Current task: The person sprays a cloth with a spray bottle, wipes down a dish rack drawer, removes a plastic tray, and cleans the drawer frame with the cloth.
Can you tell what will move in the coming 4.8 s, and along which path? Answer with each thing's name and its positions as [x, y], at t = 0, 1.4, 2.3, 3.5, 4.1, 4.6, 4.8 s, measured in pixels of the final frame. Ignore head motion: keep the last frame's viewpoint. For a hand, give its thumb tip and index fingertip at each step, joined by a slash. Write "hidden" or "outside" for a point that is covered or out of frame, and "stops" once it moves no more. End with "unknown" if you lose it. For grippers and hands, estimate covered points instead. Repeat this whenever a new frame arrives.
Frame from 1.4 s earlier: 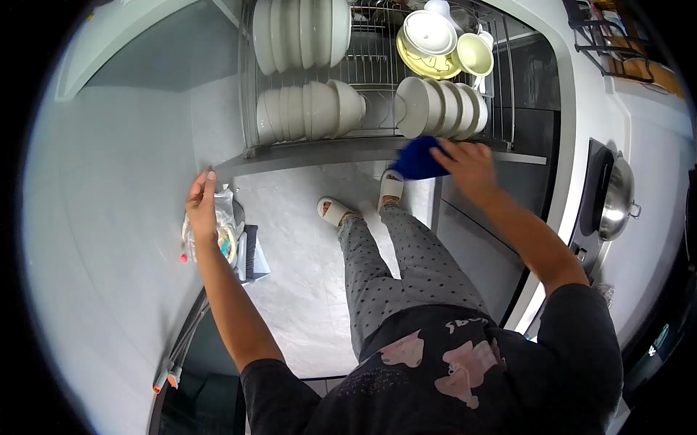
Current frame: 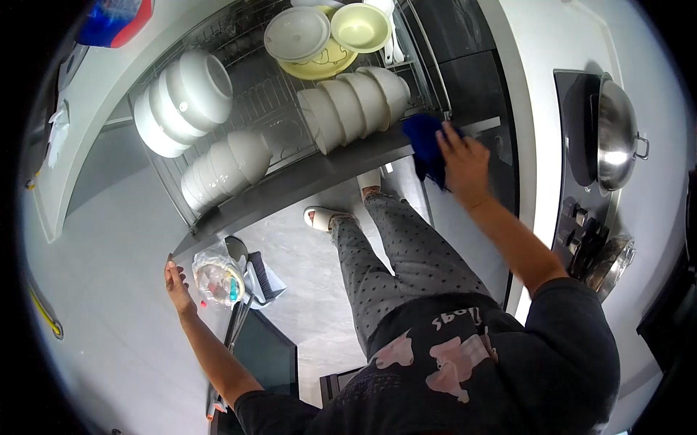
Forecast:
blue cloth: [427, 147] [426, 131] [489, 119] [382, 154] [448, 124] [352, 196] [375, 150]
grey dish rack drawer with bowls and yellow dishes: [289, 109] [287, 102] [304, 96] [295, 102] [277, 111] [257, 125] [237, 131]
right hand: [443, 157]/[430, 137] [426, 146]/[439, 135] [487, 129]/[498, 124] [375, 176]/[389, 150] [439, 139]/[450, 125] [394, 161]/[396, 146] [374, 170]/[374, 152]

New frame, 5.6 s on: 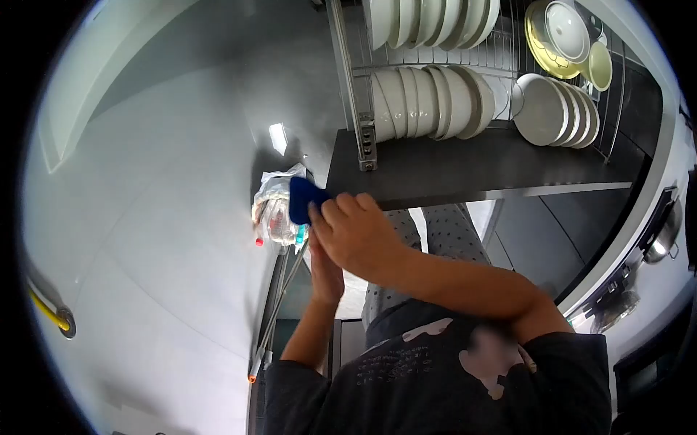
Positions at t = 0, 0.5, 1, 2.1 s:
blue cloth: [306, 200] [304, 193] [350, 174] [337, 144]
grey dish rack drawer with bowls and yellow dishes: [495, 92] [495, 92] [491, 78] [501, 76]
left hand: [306, 243]/[315, 213] [278, 218]/[256, 198] [345, 170]/[346, 162] [342, 147]/[342, 144]
right hand: [326, 234]/[315, 208] [326, 237]/[327, 198] [448, 180]/[449, 153] [451, 174]/[453, 142]

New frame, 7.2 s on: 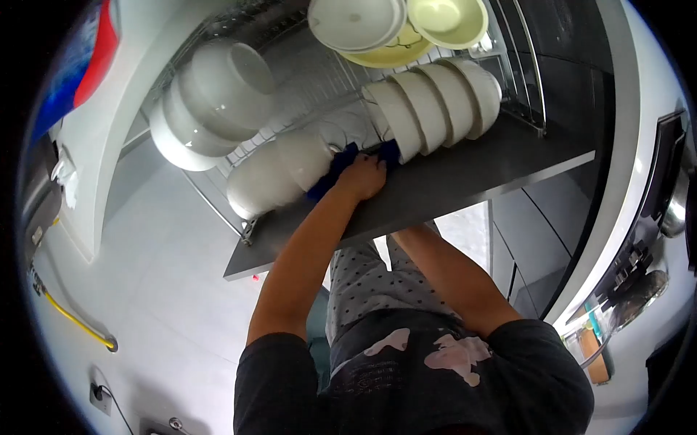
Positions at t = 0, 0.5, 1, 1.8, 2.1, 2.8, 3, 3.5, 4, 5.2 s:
blue cloth: [348, 165] [287, 231] [220, 259] [382, 287] [557, 291] [638, 173] [626, 198] stops
grey dish rack drawer with bowls and yellow dishes: [343, 114] [343, 114] [343, 114] [343, 114] [335, 109] [339, 109] [342, 99] [218, 88] stops
left hand: [382, 166]/[374, 159] [288, 267]/[292, 245] [218, 283]/[221, 275] [328, 327]/[331, 291] [322, 262]/[329, 247] [317, 260]/[302, 226] [316, 251]/[298, 218] [335, 204]/[328, 185] [322, 185]/[319, 171] [345, 179]/[347, 170]

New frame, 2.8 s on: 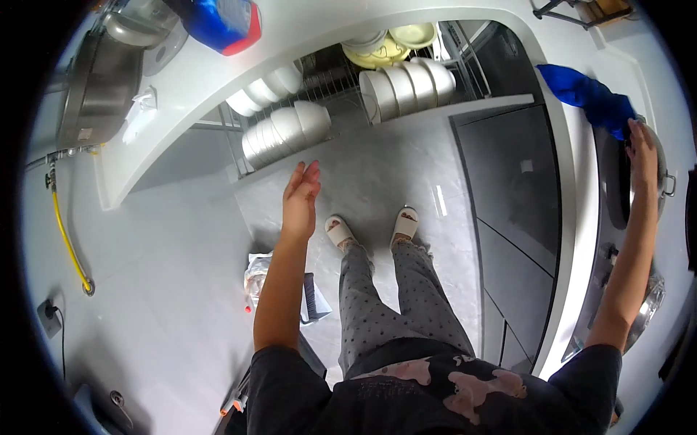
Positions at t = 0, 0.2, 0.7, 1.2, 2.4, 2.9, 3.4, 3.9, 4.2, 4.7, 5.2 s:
blue cloth: [588, 98] [554, 23] stops
grey dish rack drawer with bowls and yellow dishes: [343, 96] [346, 93] [260, 85] stops
grey dish rack drawer with bowls and utensils: hidden hidden hidden hidden [328, 143] [303, 116] [298, 118] [303, 121] [302, 119] stops
left hand: [311, 181]/[304, 163] [311, 181]/[301, 157] [335, 200]/[330, 183] [325, 197]/[324, 187] [347, 195]/[348, 187] [326, 176]/[336, 167] [266, 160]/[270, 157] [288, 144]/[295, 144] stops
right hand: [635, 122]/[639, 119] [595, 183]/[611, 170] [401, 196]/[404, 175] [364, 150]/[364, 134] [355, 148]/[360, 135] [352, 146]/[357, 130] [361, 147]/[359, 130] stops

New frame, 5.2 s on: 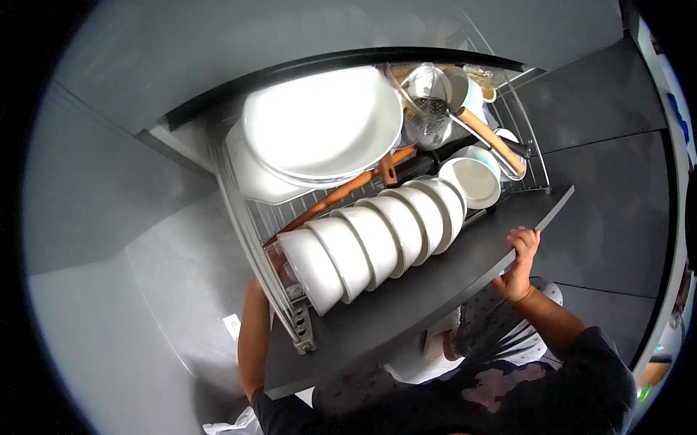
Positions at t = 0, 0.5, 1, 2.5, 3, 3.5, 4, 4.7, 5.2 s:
grey dish rack drawer with bowls and utensils: [381, 201] [382, 207] [393, 199] [497, 194] stops
translucent plastic tray: [259, 256] [249, 253] [229, 262] outside hidden hidden hidden hidden [602, 416]
left hand: [287, 253]/[292, 248] [267, 262]/[270, 256] [232, 286]/[233, 280] outside unknown
right hand: [490, 267]/[509, 238] [490, 265]/[509, 238] [490, 264]/[509, 237] [570, 340]/[577, 299] unknown

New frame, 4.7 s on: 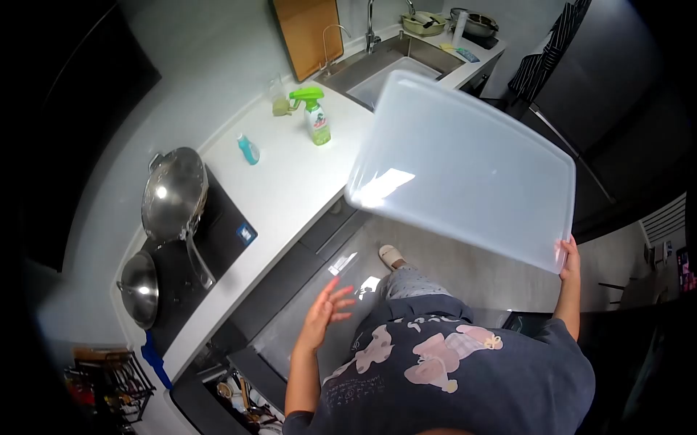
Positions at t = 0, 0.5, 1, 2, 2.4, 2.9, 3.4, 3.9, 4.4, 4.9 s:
grey dish rack drawer with bowls and yellow dishes: [198, 402] [198, 402] [198, 402] [198, 402] [198, 402] outside outside [251, 434] stops
translucent plastic tray: [466, 169] [427, 84] [393, 87] hidden hidden hidden hidden hidden hidden hidden
left hand: [326, 296]/[335, 275] [316, 242]/[318, 244] [356, 305]/[359, 307] [385, 423]/[384, 421] outside outside outside outside outside/[269, 434] [256, 432]/[257, 429]
right hand: [559, 237]/[560, 225] [499, 95]/[496, 95] [437, 102]/[436, 101] [274, 359]/[265, 359] [215, 434]/outside [214, 434]/outside [226, 427]/[215, 433] [237, 417]/[227, 423] [209, 412]/[206, 410] [195, 413]/[194, 415]

